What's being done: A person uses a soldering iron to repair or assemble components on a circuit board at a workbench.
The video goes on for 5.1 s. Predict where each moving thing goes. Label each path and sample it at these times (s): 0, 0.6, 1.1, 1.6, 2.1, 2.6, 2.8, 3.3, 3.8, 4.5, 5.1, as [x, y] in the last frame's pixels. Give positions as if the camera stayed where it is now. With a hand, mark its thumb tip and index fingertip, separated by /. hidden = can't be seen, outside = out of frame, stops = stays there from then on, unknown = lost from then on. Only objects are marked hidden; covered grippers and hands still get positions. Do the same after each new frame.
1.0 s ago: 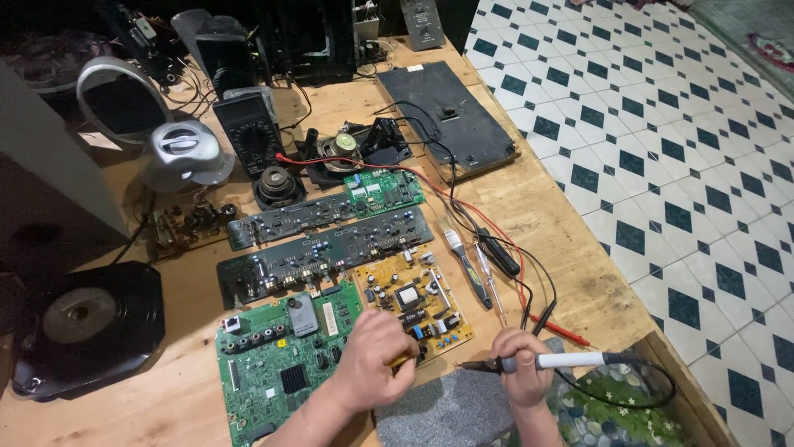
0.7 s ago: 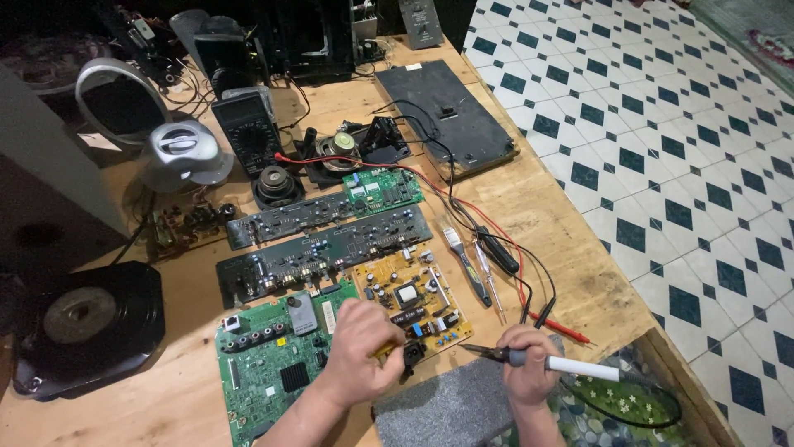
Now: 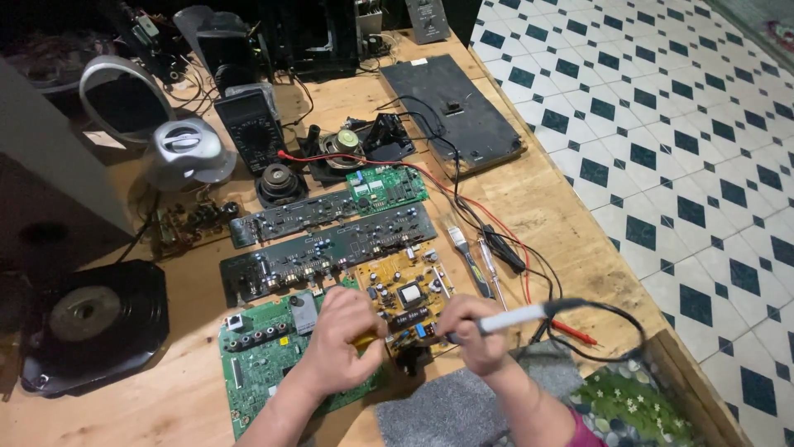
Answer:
white and gray soldering iron: [491, 323] [480, 309] stops

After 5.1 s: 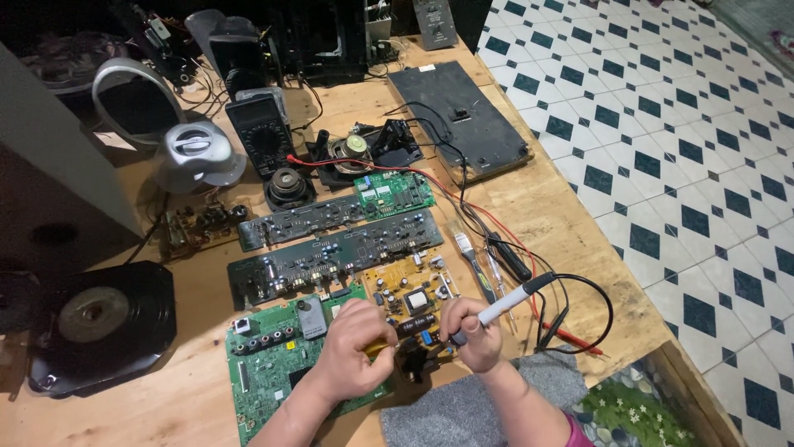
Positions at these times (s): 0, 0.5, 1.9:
yellow solder wire spool: [373, 348] [380, 333] [392, 333]
left hand: [384, 345]/[387, 352] [394, 326]/[399, 326] [395, 323]/[393, 311]
right hand: [469, 318]/[450, 333] [473, 311]/[452, 327] [445, 303]/[447, 311]

